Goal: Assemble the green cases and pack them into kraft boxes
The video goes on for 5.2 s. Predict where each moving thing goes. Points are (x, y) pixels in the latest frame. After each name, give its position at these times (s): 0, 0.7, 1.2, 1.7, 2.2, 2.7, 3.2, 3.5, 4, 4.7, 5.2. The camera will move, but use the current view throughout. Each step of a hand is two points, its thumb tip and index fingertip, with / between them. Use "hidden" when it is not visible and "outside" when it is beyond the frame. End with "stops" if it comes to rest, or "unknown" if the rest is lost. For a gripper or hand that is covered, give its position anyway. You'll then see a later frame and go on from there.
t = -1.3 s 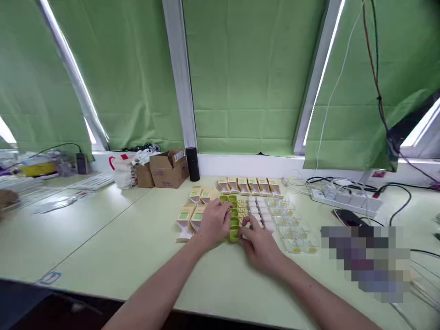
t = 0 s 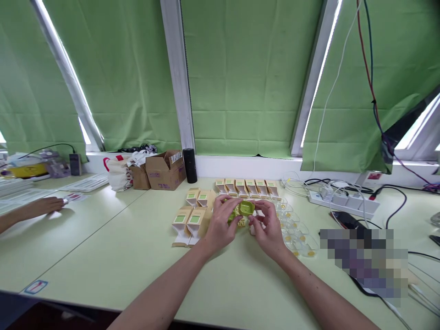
green plastic case shell: (246, 208) (244, 209) (244, 207) (245, 207) (246, 206) (247, 209) (244, 215) (238, 204) stops
left hand: (240, 215)/(244, 200) (236, 211)/(241, 200) (239, 210)/(239, 204) (239, 210)/(239, 208) (237, 210)/(239, 209) (239, 215)/(238, 201) (239, 218)/(248, 209) (236, 211)/(235, 198) (234, 208)/(230, 193) stops
right hand: (252, 216)/(255, 204) (251, 213)/(249, 207) (248, 218)/(250, 201) (247, 217)/(247, 201) (248, 214)/(248, 200) (251, 213)/(249, 205) (248, 214)/(245, 205) (250, 218)/(243, 219) (248, 235)/(244, 234) (249, 220)/(245, 226) (251, 212)/(247, 209)

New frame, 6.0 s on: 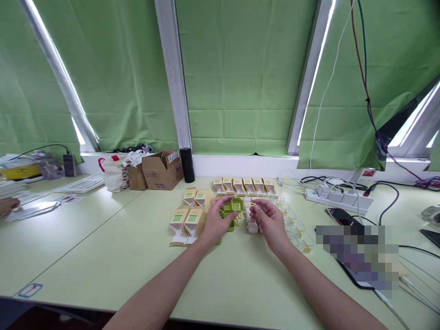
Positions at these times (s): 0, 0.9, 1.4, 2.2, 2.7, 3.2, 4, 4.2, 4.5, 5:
green plastic case shell: (237, 205) (241, 211) (241, 214) (241, 216) (243, 215) (242, 212) stops
small yellow plastic loop: (252, 204) (245, 210) (244, 213) (239, 215) (236, 216) (235, 213) stops
left hand: (236, 212)/(234, 198) (240, 219)/(242, 205) (242, 222)/(244, 206) (242, 223)/(245, 208) (242, 222)/(245, 206) (244, 220)/(242, 204) (237, 210)/(237, 213) stops
right hand: (254, 204)/(254, 203) (251, 212)/(246, 210) (249, 213)/(245, 215) (248, 214)/(245, 219) (250, 217)/(243, 213) (249, 220)/(242, 203) stops

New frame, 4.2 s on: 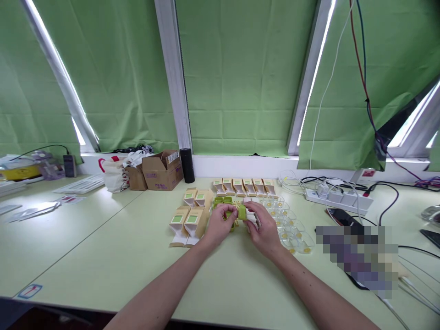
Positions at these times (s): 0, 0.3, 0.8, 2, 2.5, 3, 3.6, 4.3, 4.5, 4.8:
left hand: (237, 211)/(237, 214) (238, 210)/(237, 214) (238, 211)/(236, 214) (235, 210)/(234, 212) (231, 207)/(232, 204) (240, 220)/(242, 205) (239, 218)/(240, 204) stops
right hand: (249, 219)/(244, 205) (248, 218)/(244, 205) (248, 219)/(244, 205) (249, 218)/(246, 204) (252, 218)/(246, 203) (248, 220)/(243, 210) (248, 220)/(237, 210) (249, 219)/(237, 213) (250, 220)/(239, 211) (249, 217)/(243, 211)

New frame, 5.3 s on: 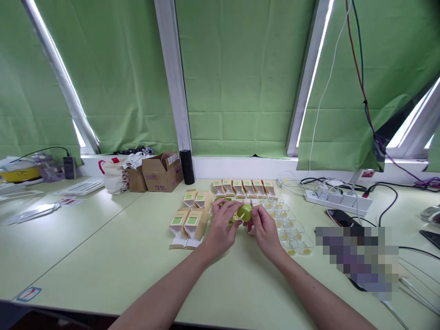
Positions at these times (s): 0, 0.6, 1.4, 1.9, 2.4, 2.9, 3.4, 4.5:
green plastic case shell: (244, 213) (232, 210) (228, 205) (229, 205) (233, 209) (234, 210) (234, 209) (238, 212)
small yellow plastic loop: (240, 217) (230, 207) hidden hidden hidden hidden hidden hidden
white plastic insert: hidden (253, 230) (252, 229) (251, 218) (252, 209) (254, 212) (250, 205) (245, 212)
left hand: (237, 218)/(243, 205) (236, 215)/(234, 201) (235, 213)/(225, 199) (235, 214)/(226, 199) (237, 218)/(232, 202) (237, 219)/(233, 203) (235, 218)/(232, 203) (238, 222)/(239, 206)
right hand: (253, 210)/(250, 219) (260, 205)/(258, 213) (255, 233)/(252, 224) (251, 213)/(252, 211) (256, 209)/(254, 207) (253, 213)/(253, 206) (248, 205)/(249, 200) (244, 212)/(241, 213)

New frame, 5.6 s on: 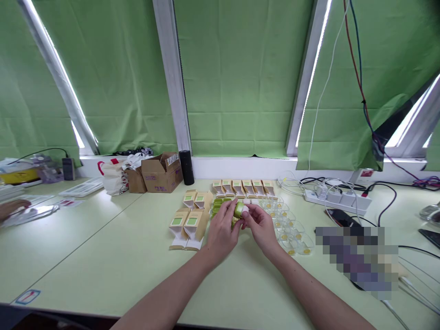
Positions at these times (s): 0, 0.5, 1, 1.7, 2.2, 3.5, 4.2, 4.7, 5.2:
green plastic case shell: (239, 211) (237, 206) (237, 211) (236, 211) (237, 213) (244, 207) (241, 211) (238, 207) (233, 204)
small yellow plastic loop: hidden hidden hidden hidden hidden hidden (238, 213) (234, 208) (228, 201)
left hand: (239, 219)/(239, 199) (237, 211)/(237, 199) (240, 214)/(242, 204) (242, 214)/(242, 205) (247, 216)/(244, 205) (233, 212)/(235, 201) (236, 217)/(242, 202) (241, 212)/(239, 206) (234, 205)/(231, 204)
right hand: (243, 211)/(242, 208) (242, 217)/(244, 204) (243, 219)/(236, 207) (244, 219)/(238, 207) (247, 220)/(238, 208) (248, 209)/(249, 202) (251, 207)/(246, 217) (252, 207)/(246, 219) (267, 224)/(265, 226)

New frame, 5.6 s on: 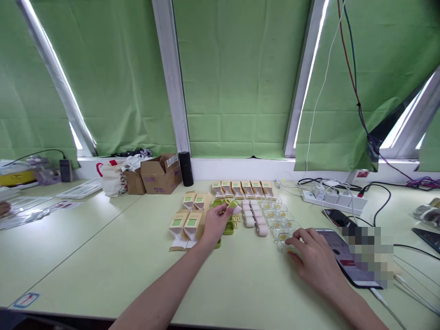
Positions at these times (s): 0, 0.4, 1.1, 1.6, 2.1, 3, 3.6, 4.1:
white plastic insert: (237, 210) (237, 209) (235, 208) (230, 205) (230, 205) (231, 207) (232, 209) (235, 212)
clear cover with yellow sticker: (285, 243) (268, 245) (241, 242) (245, 209) (243, 211) (239, 211) (236, 212) (237, 214)
left hand: (235, 206)/(231, 205) (234, 206)/(230, 205) (231, 204)/(228, 203) (226, 201)/(225, 201) (227, 202)/(224, 201) (227, 202)/(225, 201) (229, 203)/(225, 202) (232, 206)/(229, 203)
right hand: (295, 250)/(288, 247) (278, 249)/(274, 255) (247, 248)/(240, 234) (251, 199)/(247, 199) (250, 204)/(251, 203) (243, 212)/(244, 205) stops

